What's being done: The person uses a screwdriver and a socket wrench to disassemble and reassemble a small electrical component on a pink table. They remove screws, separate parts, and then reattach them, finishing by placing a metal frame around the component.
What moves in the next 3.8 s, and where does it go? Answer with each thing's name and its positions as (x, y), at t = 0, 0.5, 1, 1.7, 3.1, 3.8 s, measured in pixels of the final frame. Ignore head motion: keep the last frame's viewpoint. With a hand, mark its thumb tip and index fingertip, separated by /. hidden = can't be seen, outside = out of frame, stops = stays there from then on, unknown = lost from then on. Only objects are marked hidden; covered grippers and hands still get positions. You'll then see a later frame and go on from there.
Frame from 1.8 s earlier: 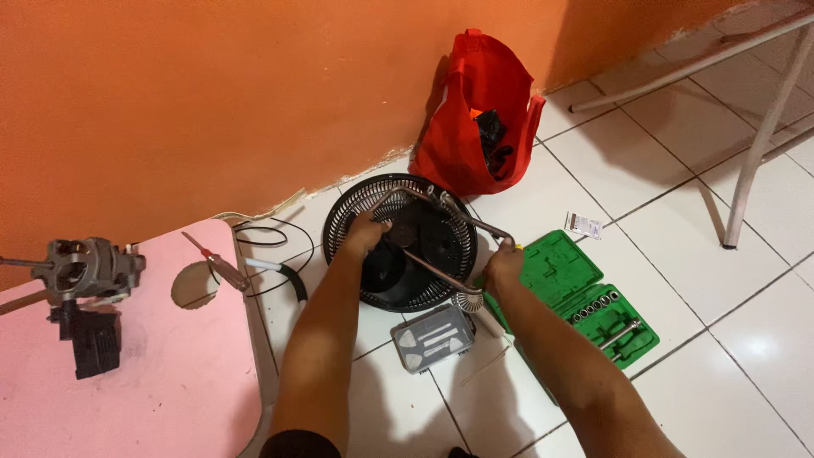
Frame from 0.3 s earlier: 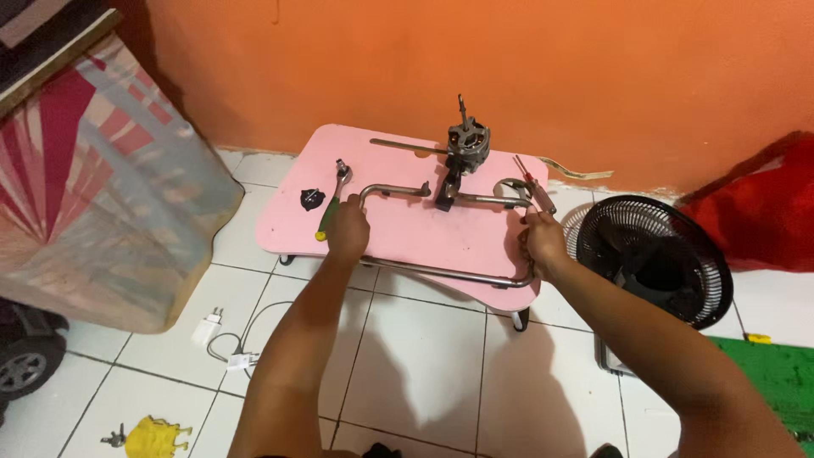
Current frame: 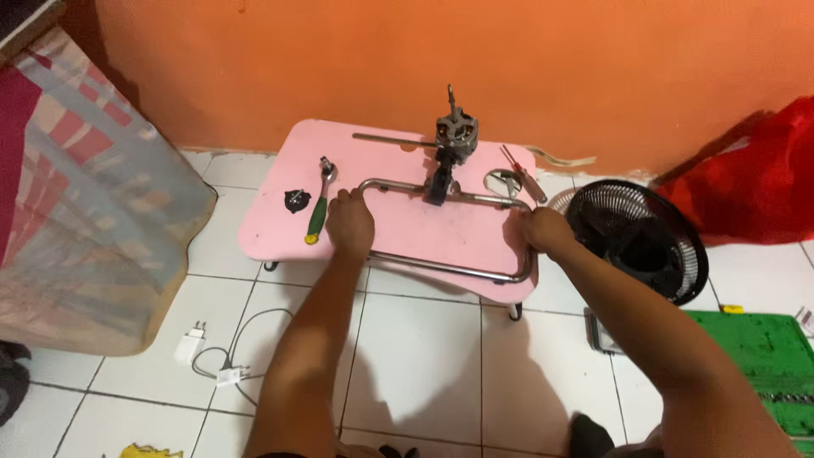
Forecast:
electric fan motor with black mount: (455, 137) (455, 137) (481, 142) (483, 146) (483, 148) (489, 110)
left hand: (358, 205)/(358, 199) (374, 203)/(372, 199) (437, 210)/(441, 188) (443, 206)/(442, 197) (442, 204)/(449, 185) (446, 197)/(446, 191)
right hand: (523, 208)/(531, 227) (526, 208)/(539, 208) (465, 145)/(504, 141) (459, 153)/(472, 170) (460, 150)/(502, 133) (469, 118)/(515, 90)

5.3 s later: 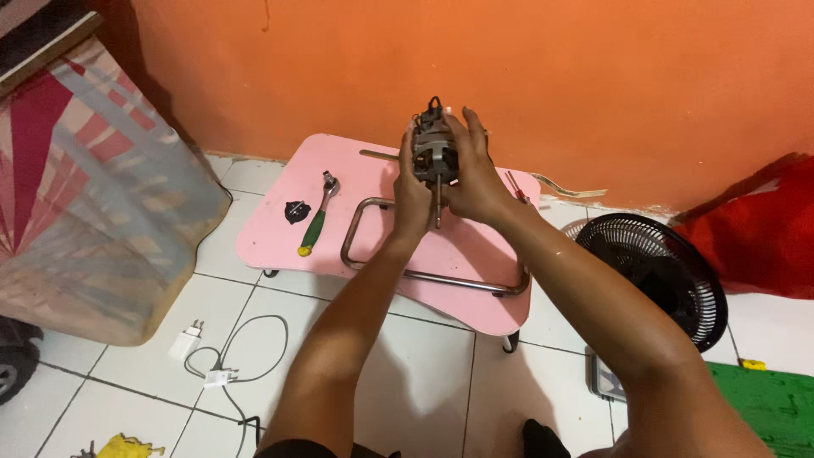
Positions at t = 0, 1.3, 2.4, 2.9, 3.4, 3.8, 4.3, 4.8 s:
bent metal tube frame: (435, 279) (429, 277) (417, 267) (417, 265) (419, 262) (425, 264) (422, 265) (412, 259)
electric fan motor with black mount: (435, 150) (432, 151) (420, 140) (421, 136) (416, 137) (423, 137) (418, 141) (418, 133)
left hand: (446, 174)/(404, 129) (448, 177)/(404, 132) (439, 166)/(391, 118) (438, 170)/(391, 117) (439, 167)/(379, 126) (457, 185)/(409, 152) (435, 176)/(405, 155) (431, 171)/(415, 154)
right hand: (436, 193)/(448, 111) (439, 211)/(446, 209) (433, 205)/(437, 200) (427, 206)/(438, 170) (412, 187)/(425, 163) (416, 192)/(428, 154) (431, 195)/(432, 157) (431, 194)/(430, 160)

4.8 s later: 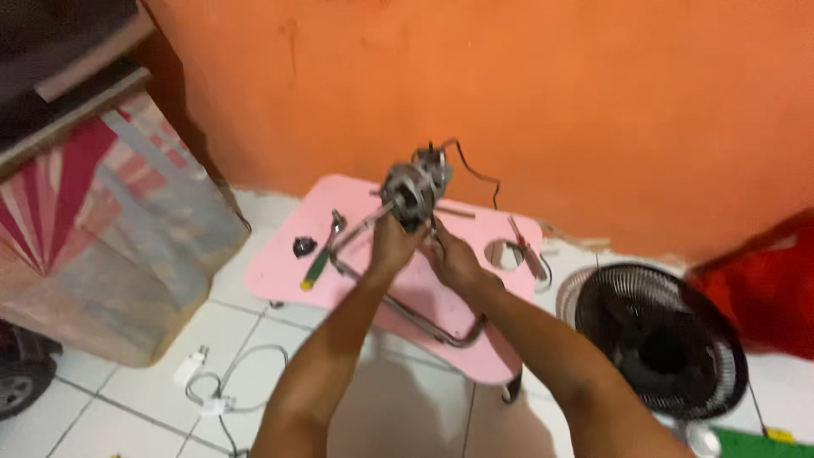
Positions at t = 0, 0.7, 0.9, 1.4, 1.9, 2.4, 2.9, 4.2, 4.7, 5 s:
right hand: (426, 243)/(428, 211) (422, 247)/(428, 217) (426, 244)/(427, 215) (425, 242)/(434, 218) (427, 243)/(427, 221) (428, 242)/(430, 240) (429, 242)/(427, 232) (432, 244)/(442, 226) (350, 253)/(344, 244) (305, 260)/(302, 257)

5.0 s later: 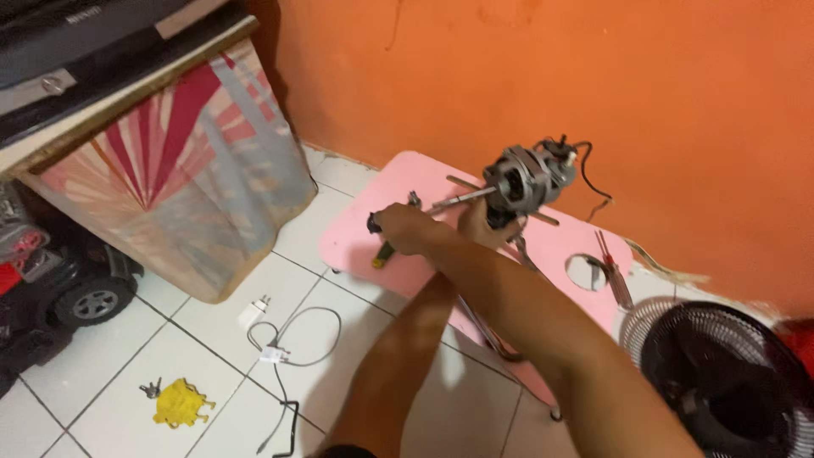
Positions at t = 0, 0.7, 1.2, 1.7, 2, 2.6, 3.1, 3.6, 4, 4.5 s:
left hand: (520, 223)/(506, 198) (522, 224)/(514, 203) (524, 226)/(511, 202) (521, 216)/(504, 189) (529, 219)/(516, 191) (539, 217)/(523, 185) (539, 219)/(523, 187) (540, 221)/(525, 188) (538, 219)/(523, 184) (538, 220)/(521, 182)
right hand: (390, 236)/(387, 232) (383, 230)/(388, 226) (379, 219)/(380, 205) (449, 264)/(442, 248) (541, 238)/(543, 231) (545, 244)/(543, 247) (539, 245)/(542, 246) (537, 239)/(539, 244) stops

